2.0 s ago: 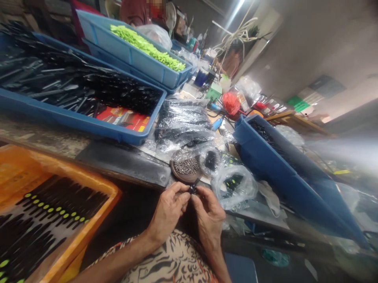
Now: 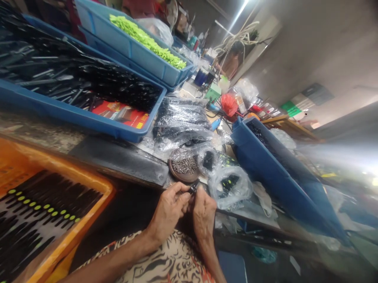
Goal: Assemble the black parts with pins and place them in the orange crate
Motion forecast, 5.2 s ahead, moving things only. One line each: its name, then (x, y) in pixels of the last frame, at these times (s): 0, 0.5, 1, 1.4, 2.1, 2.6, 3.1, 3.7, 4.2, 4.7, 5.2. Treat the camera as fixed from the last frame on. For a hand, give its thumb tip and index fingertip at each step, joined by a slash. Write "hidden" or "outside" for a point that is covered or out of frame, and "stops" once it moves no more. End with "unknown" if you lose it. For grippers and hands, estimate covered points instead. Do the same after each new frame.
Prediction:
black compass with green hinge cap: (193, 190) (194, 191) (193, 191) (194, 190) (194, 189) (197, 193) (193, 188) (192, 185) (190, 190) (184, 192) (186, 198)
left hand: (192, 193)/(191, 195) (192, 192)/(192, 195) (192, 191)/(190, 192) (193, 191)/(191, 192) (193, 192)/(192, 193) (191, 197)/(201, 194) (191, 190)/(193, 190) (196, 187)/(194, 176) (192, 198)/(193, 190) (184, 200)/(185, 193) (188, 205)/(195, 196)
right hand: (200, 188)/(196, 203) (205, 189)/(199, 207) (207, 200)/(199, 197) (206, 201)/(198, 197) (199, 196)/(200, 188) (200, 195)/(198, 193) (201, 191)/(196, 192) (190, 200)/(192, 192) (192, 205)/(196, 196) (193, 208)/(197, 201) (192, 212)/(192, 201)

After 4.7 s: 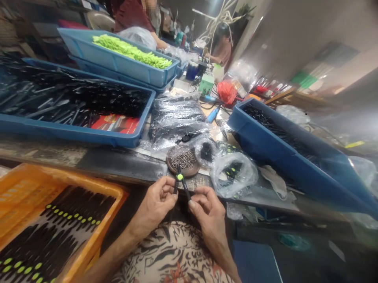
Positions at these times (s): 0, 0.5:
left hand: (181, 194)/(182, 187) (181, 197)/(189, 188)

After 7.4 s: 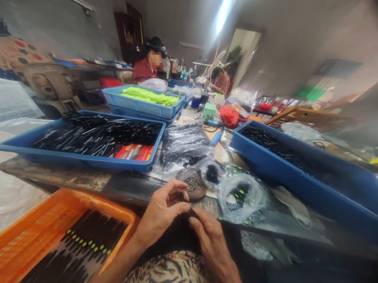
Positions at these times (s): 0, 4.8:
right hand: (193, 218)/(184, 212) (263, 147)/(263, 144)

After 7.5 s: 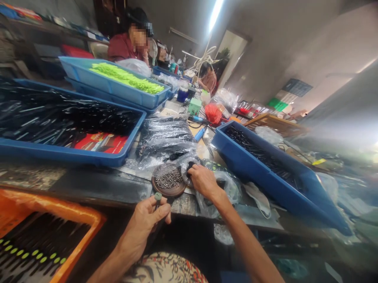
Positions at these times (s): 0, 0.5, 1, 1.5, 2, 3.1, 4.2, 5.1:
black compass leg: (157, 204) (156, 203) (156, 202) (160, 206) (164, 208) (165, 215) (173, 228) (175, 223)
black compass leg: (164, 206) (162, 205) (162, 203) (166, 208) (169, 212) (168, 220) (175, 231) (177, 225)
small black hinge piece: hidden hidden (195, 170) (174, 203) (176, 207) (175, 218) (177, 225) (180, 218)
left hand: (172, 203)/(167, 205) (169, 202)/(167, 205) (170, 200)/(168, 202) (173, 208)/(173, 215) (174, 212)/(174, 219) (174, 219)/(172, 229) (176, 226)/(181, 230) (176, 223)/(179, 229)
right hand: (193, 174)/(190, 177) (194, 174)/(191, 175) (198, 172)/(196, 174) (177, 198)/(180, 204) (178, 202)/(182, 208) (176, 218)/(180, 227) (177, 225)/(180, 230) (181, 221)/(182, 226)

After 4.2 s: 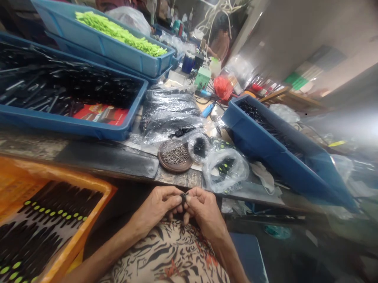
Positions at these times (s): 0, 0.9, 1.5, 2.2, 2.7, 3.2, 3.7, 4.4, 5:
black compass leg: (180, 199) (182, 195) (185, 195) (178, 206) (177, 207) (174, 212) (163, 209) (166, 201) hidden
black compass leg: (182, 202) (184, 197) (187, 197) (179, 209) (178, 209) (176, 214) (165, 211) (167, 203) hidden
small black hinge piece: (184, 197) (187, 191) (190, 191) (191, 192) (191, 190) (190, 188) hidden hidden hidden
left hand: (183, 197)/(187, 201) (184, 195)/(186, 200) (189, 192)/(189, 197) (191, 194)/(187, 199) (191, 192)/(188, 196) (195, 193)/(190, 191) (179, 175)/(169, 178) (182, 178)/(174, 184) (177, 181)/(170, 184)
right hand: (185, 197)/(187, 201) (189, 194)/(189, 198) (193, 191)/(191, 195) (192, 195)/(189, 192) (194, 188)/(188, 191) (192, 184)/(190, 189) (184, 195)/(180, 193) (226, 174)/(220, 172) (192, 141)/(186, 143)

